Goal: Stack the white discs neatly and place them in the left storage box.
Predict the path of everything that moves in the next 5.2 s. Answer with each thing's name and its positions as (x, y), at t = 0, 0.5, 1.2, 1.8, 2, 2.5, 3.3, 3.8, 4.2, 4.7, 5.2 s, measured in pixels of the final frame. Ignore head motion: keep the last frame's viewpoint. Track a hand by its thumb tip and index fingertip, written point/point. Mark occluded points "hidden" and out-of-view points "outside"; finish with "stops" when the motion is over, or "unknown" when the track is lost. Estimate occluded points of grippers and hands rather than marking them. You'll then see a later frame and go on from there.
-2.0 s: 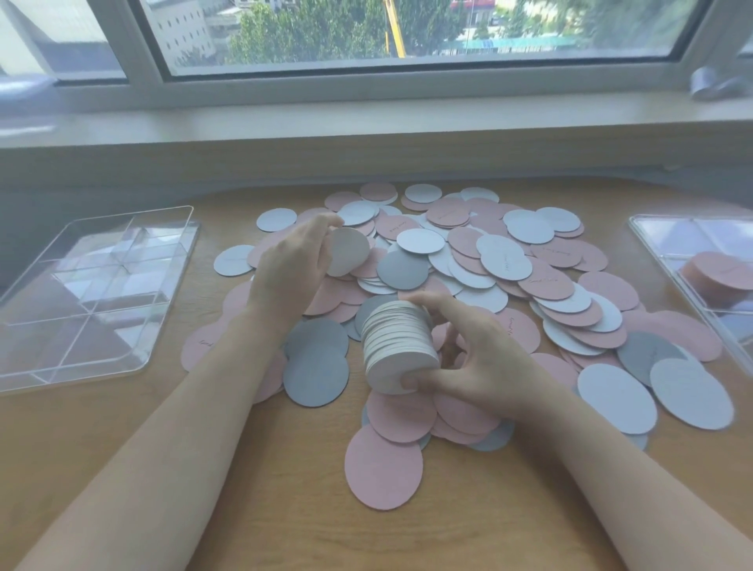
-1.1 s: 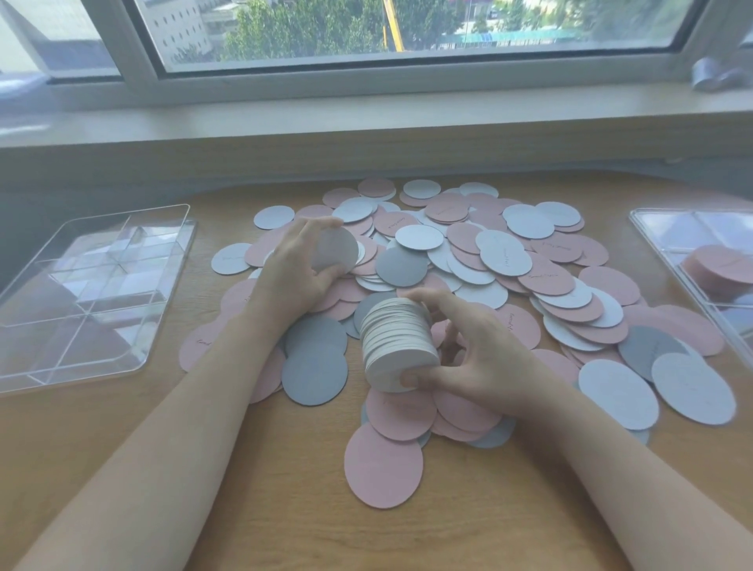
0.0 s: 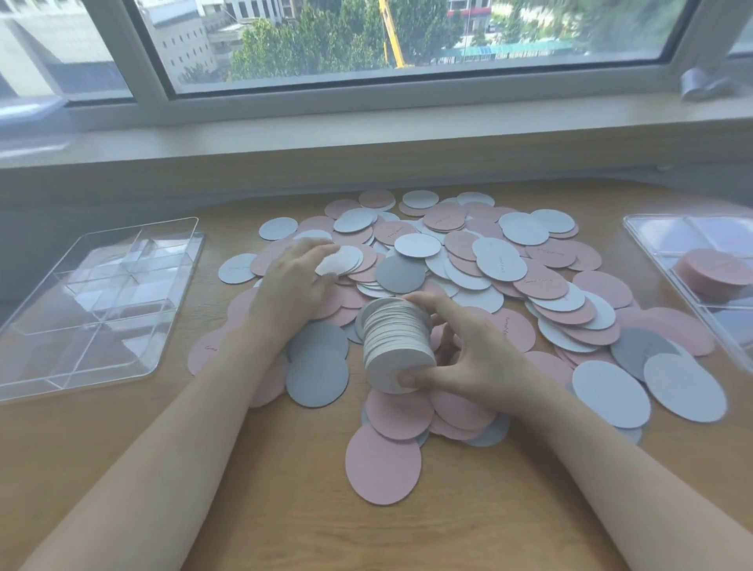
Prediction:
stack of white discs: (398, 345) (399, 346) (401, 343) (401, 343) (402, 342) (402, 343) (405, 339) (413, 329) (411, 329) (411, 335) (406, 337)
white disc: (338, 259) (337, 257) (394, 299) hidden hidden hidden hidden hidden hidden hidden hidden
white disc: (374, 287) (374, 287) (376, 286) (377, 286) (378, 283) (361, 276) (405, 292) hidden hidden hidden hidden
left hand: (331, 276)/(336, 252) (318, 256)/(324, 256) (362, 291)/(385, 289) (370, 286)/(372, 287) (364, 279)/(362, 283) (334, 259)/(336, 262) (375, 287)/(393, 284) (431, 359)/(406, 271) (426, 364)/(398, 274) (426, 371)/(409, 276) (414, 379)/(394, 300)
right hand: (401, 381)/(401, 300) (402, 381)/(402, 300) (404, 381)/(406, 294) (404, 381)/(404, 296) (403, 381)/(405, 294) (405, 380)/(405, 294) (405, 379)/(414, 279) (405, 375)/(423, 268) (404, 370)/(428, 268) (400, 390)/(427, 269) (457, 280)/(463, 268)

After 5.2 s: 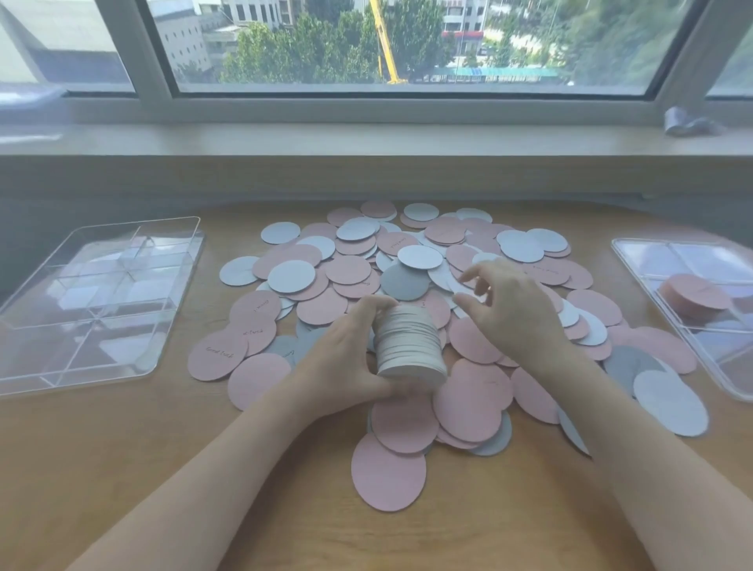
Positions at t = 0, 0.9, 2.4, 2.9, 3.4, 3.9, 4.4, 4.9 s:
stack of white discs: (408, 346) (408, 348) (407, 336) stops
white disc: (502, 278) (502, 278) (502, 278) (502, 278) (502, 278) (502, 278) (493, 273) (498, 262)
left hand: (415, 388)/(397, 309) (414, 388)/(400, 307) (419, 382)/(388, 274) (432, 379)/(391, 271) (408, 370)/(382, 273) (426, 370)/(395, 280) (420, 374)/(397, 285) (416, 378)/(400, 290)
right hand: (457, 293)/(463, 281) (482, 268)/(469, 258) (404, 382)/(419, 281) (409, 374)/(418, 276) (402, 379)/(427, 271) (417, 379)/(426, 277) (498, 282)/(502, 234) (507, 258)/(498, 246)

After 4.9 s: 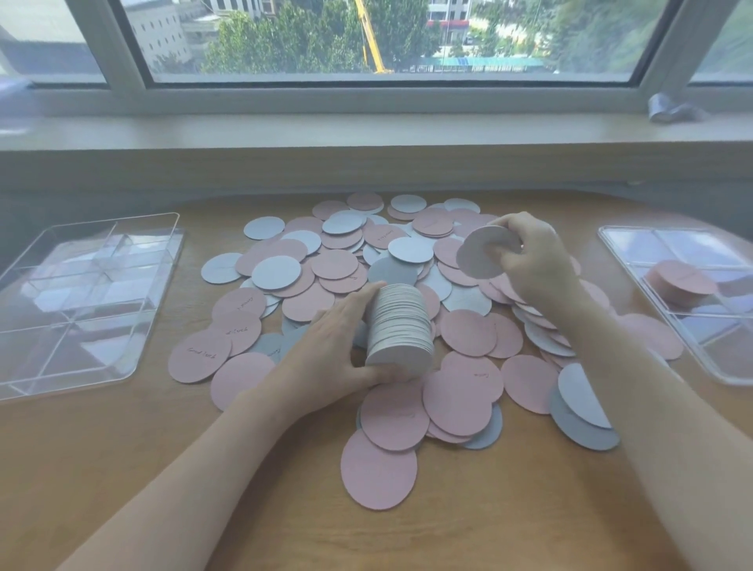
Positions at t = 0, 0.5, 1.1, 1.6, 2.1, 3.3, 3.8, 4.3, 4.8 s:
white disc: (486, 252) (401, 290) hidden hidden hidden hidden hidden hidden hidden
white disc: (467, 300) (467, 300) (467, 300) (467, 300) (462, 292) (455, 292) (456, 292) (459, 282) (428, 279)
right hand: (495, 248)/(485, 236) (416, 291)/(398, 273) (399, 321)/(393, 274) (491, 285)/(487, 283) (462, 298)/(472, 274) (476, 300)/(454, 289) (467, 301)/(457, 292) (476, 267)/(473, 271) (454, 270)/(450, 267)

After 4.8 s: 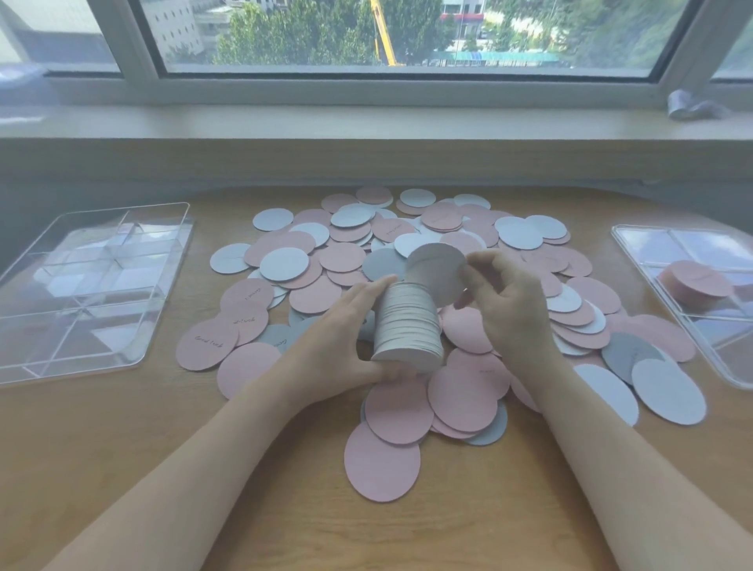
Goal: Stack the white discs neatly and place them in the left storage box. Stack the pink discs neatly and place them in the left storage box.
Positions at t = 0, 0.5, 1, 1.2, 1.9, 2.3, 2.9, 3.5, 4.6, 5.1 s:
stack of white discs: (408, 327) (405, 322) (404, 323) (405, 319) (252, 254) (34, 200) (49, 195) (77, 217) stops
white disc: (437, 273) (405, 281) hidden hidden hidden hidden hidden hidden hidden hidden
left hand: (409, 370)/(396, 275) (415, 363)/(387, 273) (411, 363)/(389, 275) (412, 366)/(387, 281) (240, 302)/(217, 214) outside (4, 169)/(31, 196) outside/(7, 218) (247, 359)/(233, 292) (252, 364)/(247, 296)
right hand: (463, 265)/(460, 262) (430, 291)/(418, 265) (413, 312)/(409, 263) (423, 347)/(414, 272) (272, 286)/(260, 207) (56, 192)/(58, 181) (60, 165)/(85, 202) (105, 170)/(130, 203) (263, 373)/(266, 322) (269, 367)/(275, 333)

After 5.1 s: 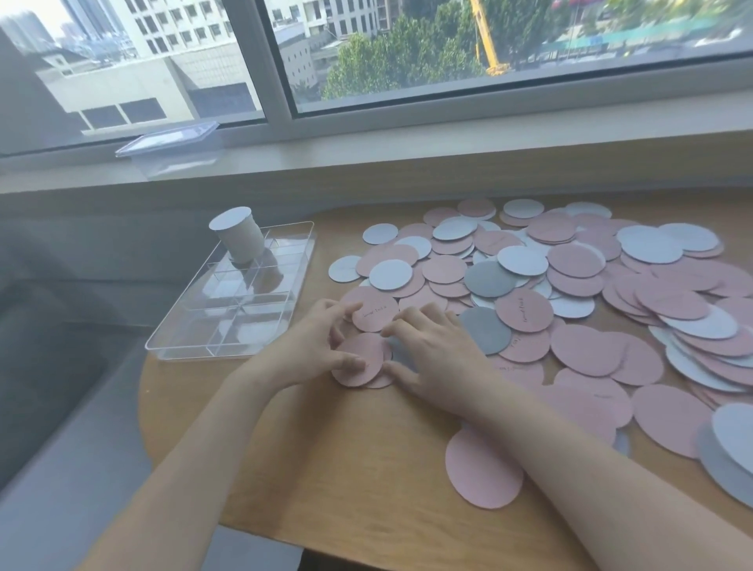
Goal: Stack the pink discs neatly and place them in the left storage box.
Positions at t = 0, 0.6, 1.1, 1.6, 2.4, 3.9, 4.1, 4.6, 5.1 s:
stack of pink discs: (359, 359) (363, 355) (424, 293) (418, 299) (410, 312) (411, 320) (405, 329) (427, 297) (416, 295)
pink discs with writing: (368, 311) (368, 311) (368, 311) (363, 301) (407, 307) hidden hidden hidden hidden
pink disc: (379, 379) (379, 379) (379, 379) (379, 379) (379, 379) (370, 335) (361, 338) (396, 292) (416, 296)
left hand: (366, 360)/(362, 301) (373, 354)/(354, 334) (370, 315)/(348, 295) (358, 302)/(354, 283) (388, 324)/(395, 278) (356, 316)/(357, 314) (351, 309)/(355, 309) (372, 264)/(372, 274) (393, 274)/(390, 282)
right hand: (381, 364)/(385, 335) (374, 370)/(381, 332) (441, 298)/(441, 277) (436, 303)/(434, 292) (426, 325)/(416, 290) (417, 327)/(430, 332) (417, 336)/(429, 336) (418, 309)/(415, 281) (444, 283)/(423, 268)

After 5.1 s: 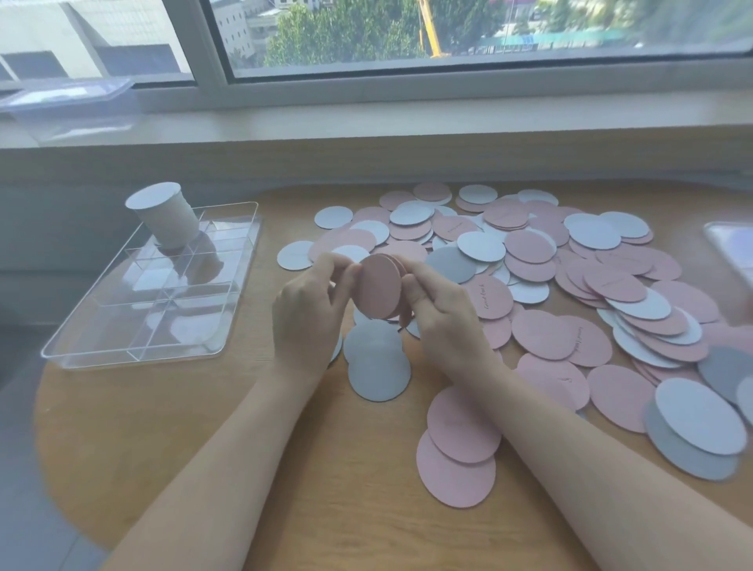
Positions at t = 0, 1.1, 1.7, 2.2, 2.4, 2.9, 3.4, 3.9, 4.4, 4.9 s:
stack of pink discs: (379, 286) (397, 304) (397, 304) (410, 308) (424, 321) (427, 325) (422, 323) stops
pair of pink discs: (460, 446) (460, 446) (442, 380) (460, 315) (446, 323) hidden hidden hidden hidden hidden
bunch of overlapping pink discs: (553, 384) (553, 384) (553, 384) (553, 384) (553, 384) (553, 384) (553, 384) (532, 401) (502, 335) (485, 320)
left hand: (353, 262)/(348, 271) (381, 310)/(373, 309) (385, 307)/(374, 308) (409, 320)/(401, 310) (422, 338)/(422, 320) (423, 330)/(423, 305) (415, 330)/(409, 320) (414, 331)/(408, 319) (419, 329)/(404, 320) (430, 344)/(412, 319)
right hand: (408, 272)/(385, 256) (465, 501)/(426, 414) (464, 368)/(444, 370) (483, 303)/(475, 291) (464, 311)/(456, 301) (459, 324)/(438, 293) (521, 403)/(487, 357) (527, 409)/(502, 360) (498, 325)/(492, 293) (494, 305)/(507, 287)

